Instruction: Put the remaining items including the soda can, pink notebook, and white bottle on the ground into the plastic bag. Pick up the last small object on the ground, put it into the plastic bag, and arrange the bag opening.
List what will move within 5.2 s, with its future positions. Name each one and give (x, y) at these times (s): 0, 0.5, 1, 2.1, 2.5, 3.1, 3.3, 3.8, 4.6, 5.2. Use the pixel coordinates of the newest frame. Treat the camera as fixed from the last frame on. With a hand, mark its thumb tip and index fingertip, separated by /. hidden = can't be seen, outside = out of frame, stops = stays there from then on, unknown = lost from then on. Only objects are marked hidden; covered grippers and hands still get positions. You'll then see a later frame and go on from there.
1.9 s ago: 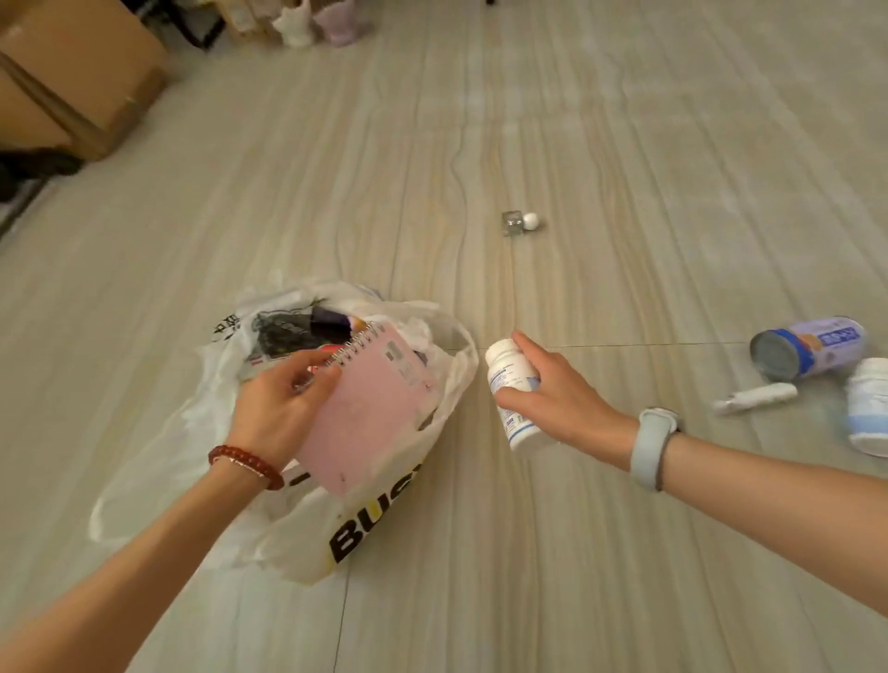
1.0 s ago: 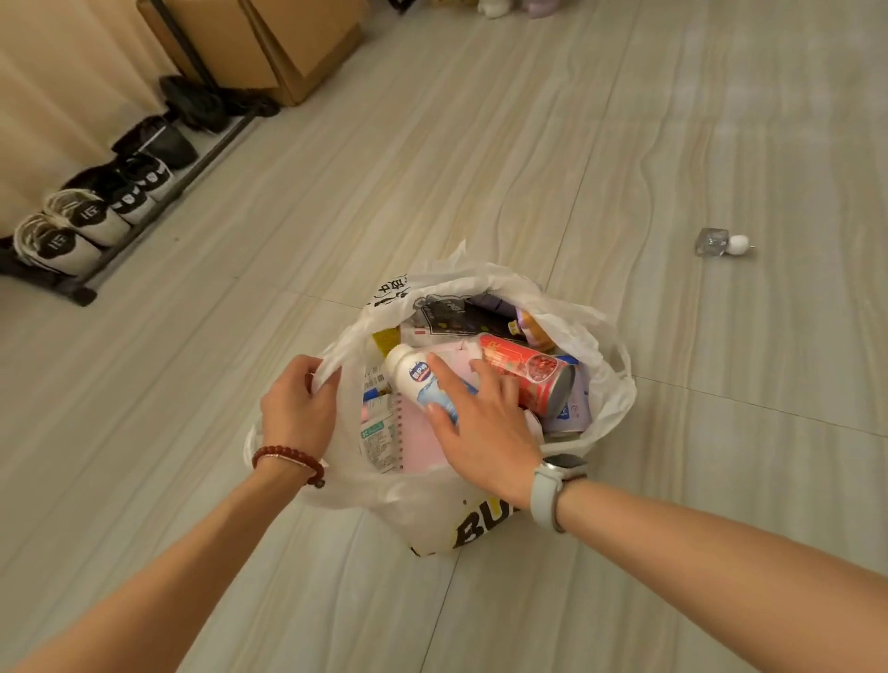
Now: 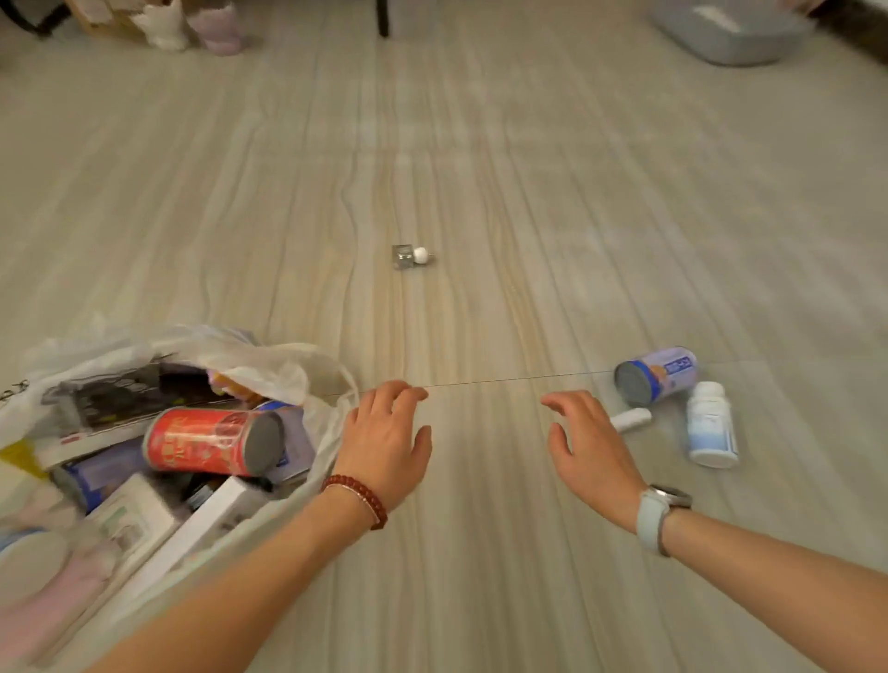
white pill bottle with pale blue label: (710, 425) (705, 418) (575, 457) (130, 471) (147, 479) stops
small white tube: (629, 419) (623, 420) (512, 418) (40, 510) (40, 510) (40, 510) (40, 510) (40, 510) (40, 510) hidden
purple and blue can: (656, 376) (656, 376) (656, 376) (656, 376) (656, 376) (621, 381) (538, 385) (103, 458) outside outside
white plastic shopping bag: (160, 486) (160, 486) (160, 486) (160, 486) (160, 486) (160, 486) (160, 486) (160, 486) (114, 513) (153, 464)
left hand: (429, 425)/(426, 402) (618, 475)/(613, 417) (506, 409)/(510, 395) (16, 486)/(6, 461) (379, 441)/(376, 391) (515, 516)/(482, 449) (462, 478)/(457, 452) outside outside outside
right hand: (555, 427)/(543, 402) (682, 432)/(719, 443) (571, 475)/(578, 466) (154, 500)/(117, 467) (470, 390)/(467, 347) (599, 389)/(622, 353) (523, 391)/(541, 351) (80, 510)/(75, 406) (95, 510)/(65, 484) (511, 180)/(490, 177)

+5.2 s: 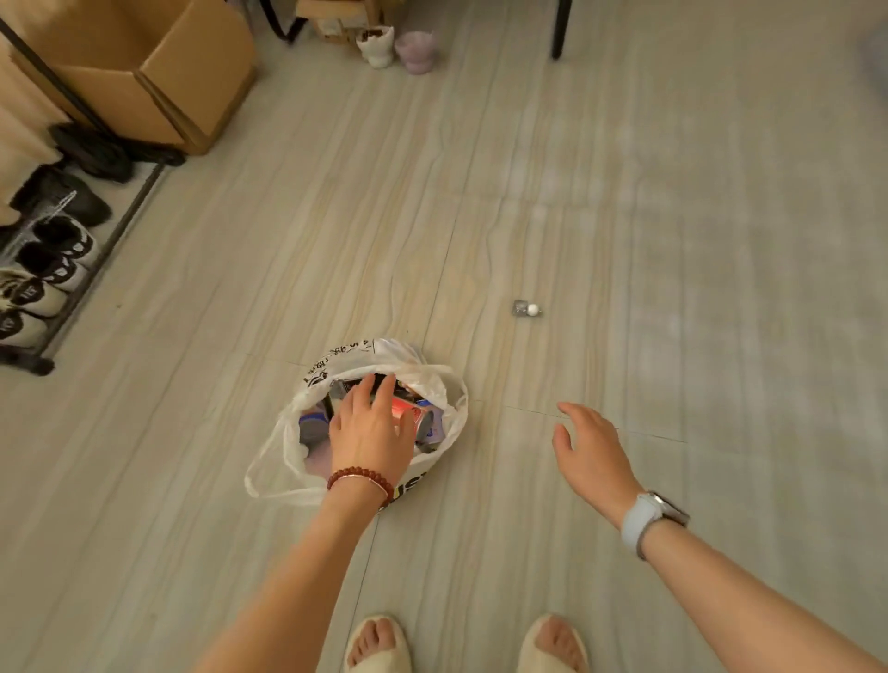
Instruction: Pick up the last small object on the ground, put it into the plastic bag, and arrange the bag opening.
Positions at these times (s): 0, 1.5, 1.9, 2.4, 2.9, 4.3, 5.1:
small glass bottle with round white cap: (526, 308) (526, 308) (526, 308) (526, 308) (526, 308) (392, 371) (367, 389)
left hand: (408, 408)/(387, 371) outside outside outside (519, 216)/(519, 238) (376, 370)/(390, 379) (417, 403)/(443, 392)
right hand: (560, 426)/(560, 402) outside outside outside (452, 171)/(440, 194) (350, 302)/(345, 320) (316, 436)/(296, 471)

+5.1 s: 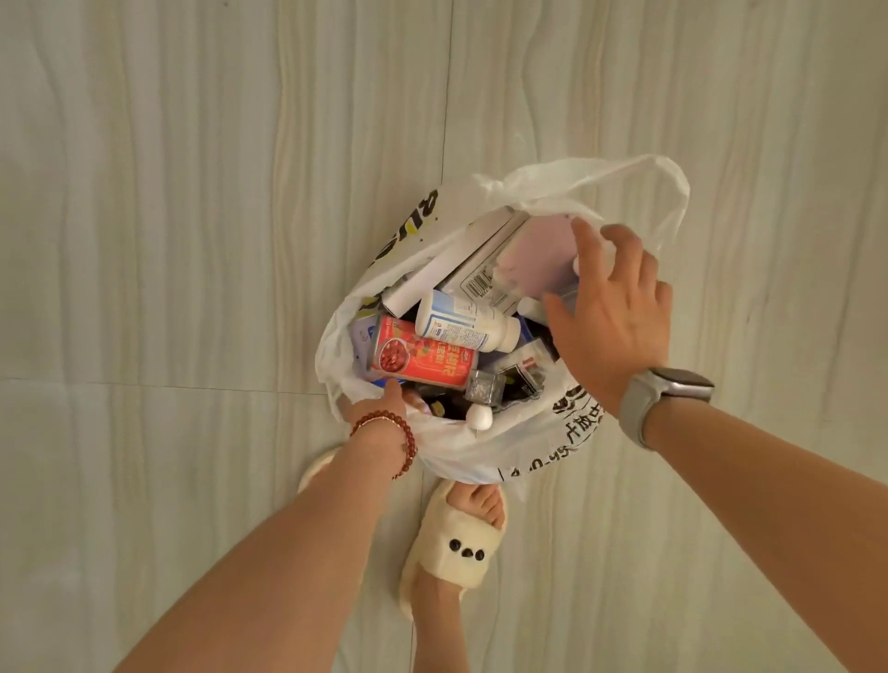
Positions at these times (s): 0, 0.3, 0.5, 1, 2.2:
white plastic shopping bag: (479, 326) (486, 328) (486, 332) (484, 348) (498, 407)
left hand: (399, 378)/(362, 401) (350, 393)/(352, 404) (341, 391)/(349, 407) (302, 306)/(293, 321) outside
right hand: (559, 291)/(583, 219) (611, 277)/(620, 234) (649, 262)/(638, 284) (666, 426)/(664, 440) outside

